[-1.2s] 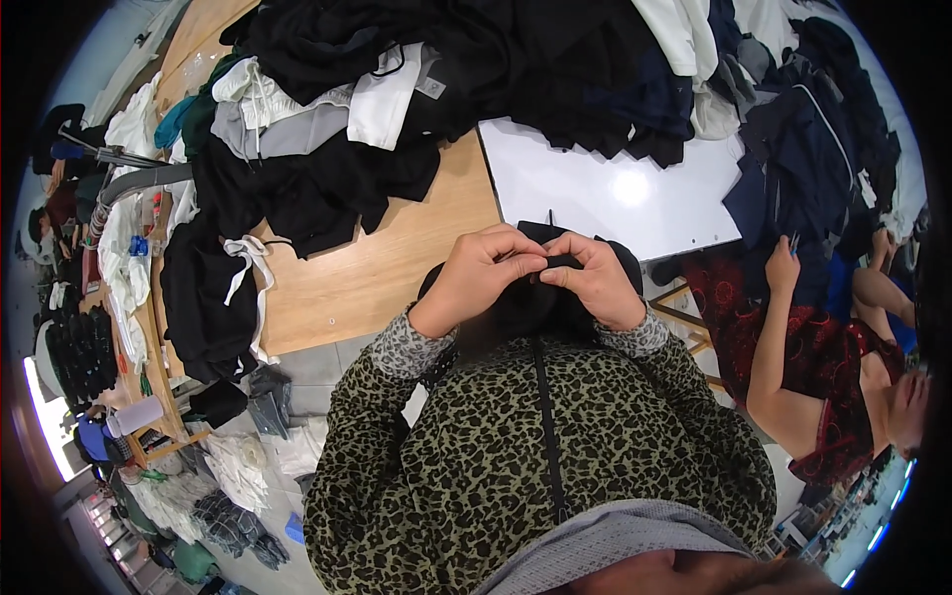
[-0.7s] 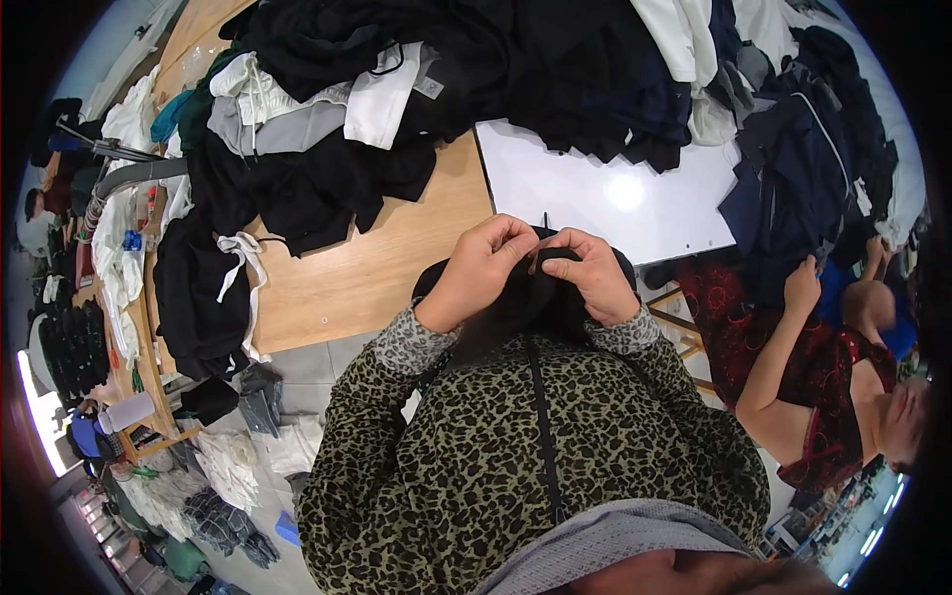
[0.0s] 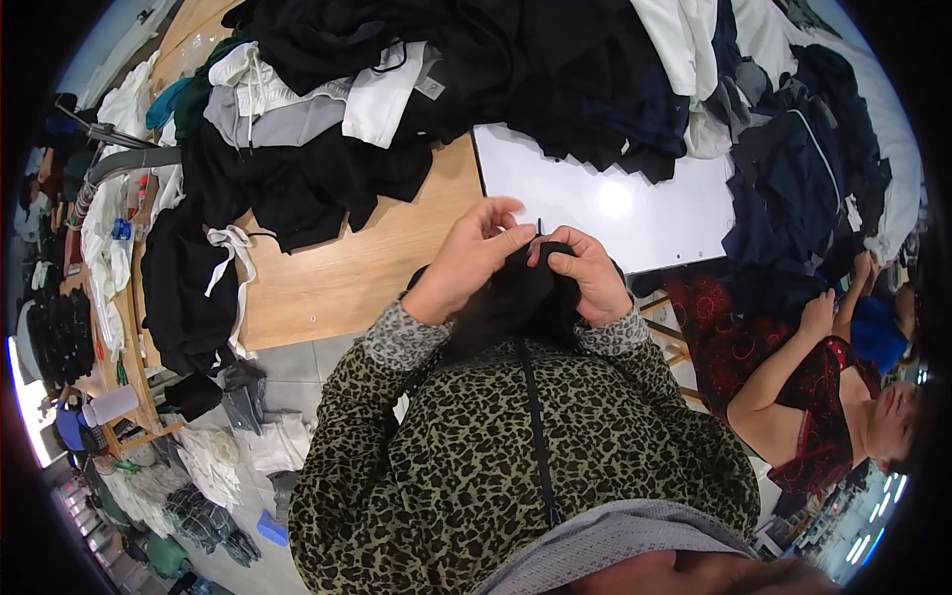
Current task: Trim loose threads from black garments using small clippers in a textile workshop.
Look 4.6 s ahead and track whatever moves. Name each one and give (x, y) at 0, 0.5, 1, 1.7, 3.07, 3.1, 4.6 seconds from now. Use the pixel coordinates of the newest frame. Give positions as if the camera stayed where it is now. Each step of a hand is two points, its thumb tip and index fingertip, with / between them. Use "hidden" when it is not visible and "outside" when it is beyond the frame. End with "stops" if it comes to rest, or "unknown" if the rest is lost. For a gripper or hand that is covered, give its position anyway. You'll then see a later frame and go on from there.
black garment: (513, 295) (522, 298) (522, 295) (522, 295) (529, 300) (529, 300) (543, 289)
small red-handled thread clippers: hidden (531, 235) (531, 247) (531, 247) (532, 262) (532, 262) (507, 272)
left hand: (527, 233)/(528, 221) (528, 264)/(529, 210) (528, 264)/(530, 234) (530, 265)/(532, 231) (534, 279)/(541, 239) (533, 279)/(541, 239) (535, 302)/(538, 270)
right hand: (547, 258)/(546, 252) (568, 245)/(554, 233) (562, 249)/(550, 246) (559, 251)/(552, 245) (550, 276)/(552, 261) (549, 276)/(552, 261) (565, 294)/(584, 259)

